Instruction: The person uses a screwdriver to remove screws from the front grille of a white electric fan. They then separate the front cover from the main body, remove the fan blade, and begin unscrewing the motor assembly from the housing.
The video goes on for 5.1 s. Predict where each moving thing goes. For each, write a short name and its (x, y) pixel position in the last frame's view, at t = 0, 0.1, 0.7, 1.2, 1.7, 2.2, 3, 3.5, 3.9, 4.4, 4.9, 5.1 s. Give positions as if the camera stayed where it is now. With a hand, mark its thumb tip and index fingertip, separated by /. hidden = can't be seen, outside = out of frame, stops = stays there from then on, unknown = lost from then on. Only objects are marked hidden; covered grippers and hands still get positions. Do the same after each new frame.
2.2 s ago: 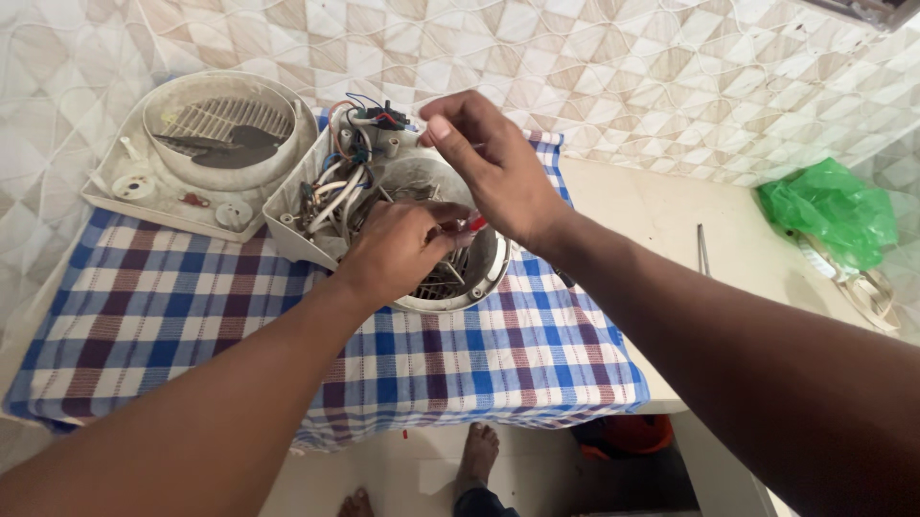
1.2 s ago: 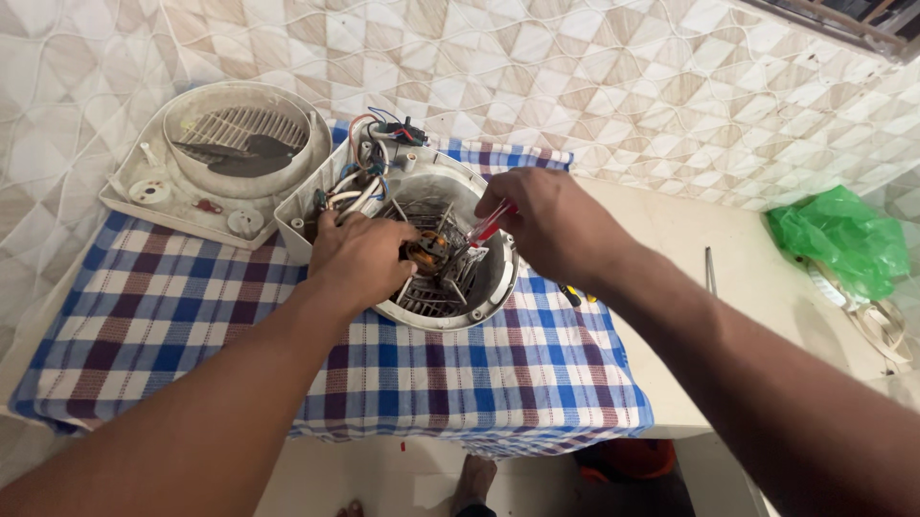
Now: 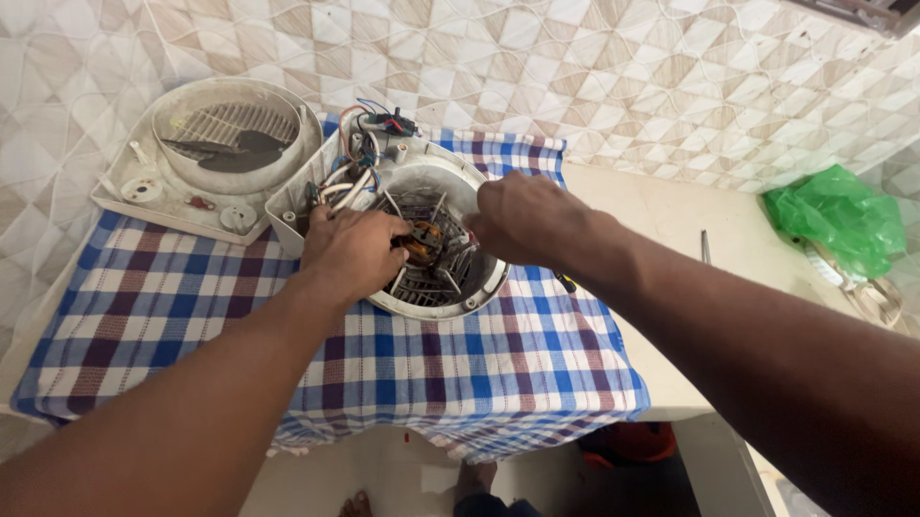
red-handled screwdriver: (473, 240) (476, 244) (459, 245) hidden hidden hidden hidden (445, 239) (478, 232) (471, 232) (458, 223) (452, 220)
left hand: (405, 257)/(408, 235) (405, 256)/(408, 235) (403, 256)/(409, 235) (398, 250)/(409, 229) (396, 248)/(407, 231) (394, 247)/(409, 227) (399, 248)/(408, 231) (432, 251)/(429, 243) (459, 252)/(446, 254) (325, 218)/(306, 177) (326, 233)/(337, 210) (391, 235)/(394, 215)
right hand: (466, 225)/(493, 225) (470, 226)/(498, 230) (466, 246)/(469, 236) (455, 225)/(478, 227) (456, 230)/(486, 228) (466, 236)/(457, 217) (469, 255)/(469, 229) (459, 220)/(471, 223) (457, 208)/(484, 219) (466, 214)/(489, 239) (445, 231)/(455, 218) (396, 189)/(421, 195)

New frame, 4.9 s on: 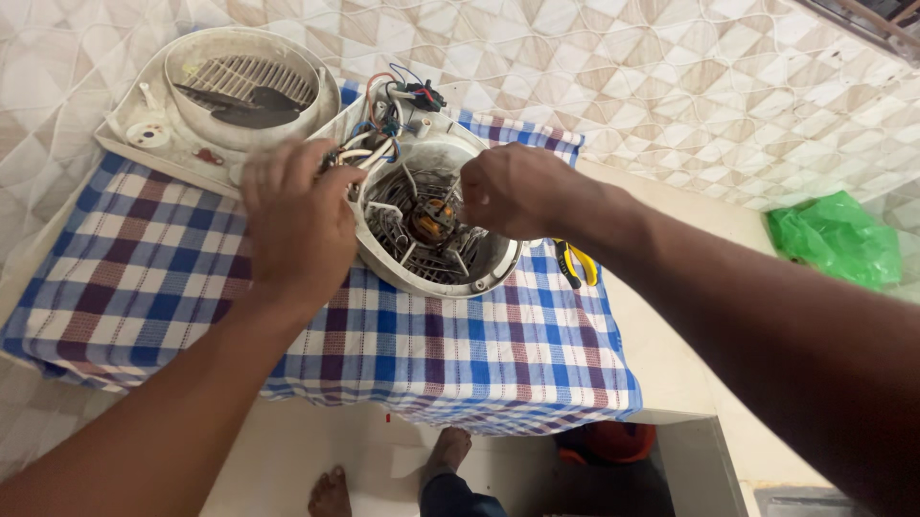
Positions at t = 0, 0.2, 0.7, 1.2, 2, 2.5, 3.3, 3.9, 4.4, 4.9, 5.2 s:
red-handled screwdriver: (479, 206) (474, 202) (460, 190) (462, 192) hidden hidden hidden (479, 189) (502, 203) (474, 184) (488, 196)
left hand: (346, 202)/(359, 180) (411, 211)/(415, 192) (474, 210)/(477, 189) (490, 220)/(474, 185) (500, 214)/(491, 182) (501, 207)/(508, 187) (510, 225)/(506, 178) (495, 216)/(495, 200) (510, 219)/(506, 199) (502, 209)/(470, 169) (494, 214)/(483, 174)
right hand: (466, 212)/(475, 201) (423, 163)/(445, 174) (425, 112)/(449, 131) (424, 116)/(448, 143) (455, 106)/(459, 127) (456, 101)/(453, 109) (460, 90)/(457, 101) (469, 88)/(467, 122) (492, 89)/(485, 132) (483, 152)/(497, 161) (491, 165)/(503, 171)

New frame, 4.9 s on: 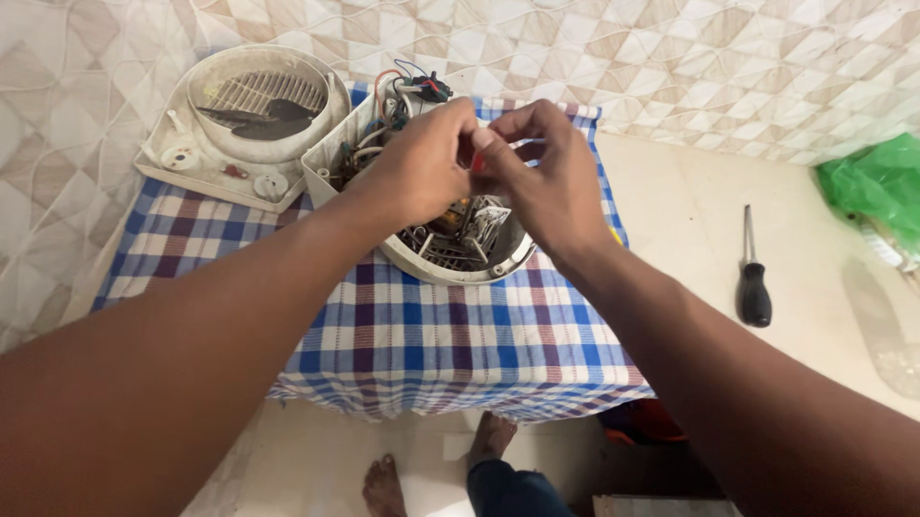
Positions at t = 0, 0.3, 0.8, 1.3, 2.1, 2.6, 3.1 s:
red-handled screwdriver: (477, 162) (493, 173) (500, 159) (491, 181) (502, 161) (505, 164) (515, 173)
left hand: (509, 185)/(473, 147) (503, 191)/(488, 151) (506, 188)/(501, 151) (519, 192)/(486, 165) (515, 181)/(500, 161) (532, 184)/(529, 143) (525, 189)/(527, 142)
right hand: (481, 129)/(499, 136) (491, 141)/(505, 146) (521, 144)/(495, 137) (487, 148)/(505, 148) (541, 147)/(523, 148) (518, 160)/(521, 157) (526, 159)/(516, 157)

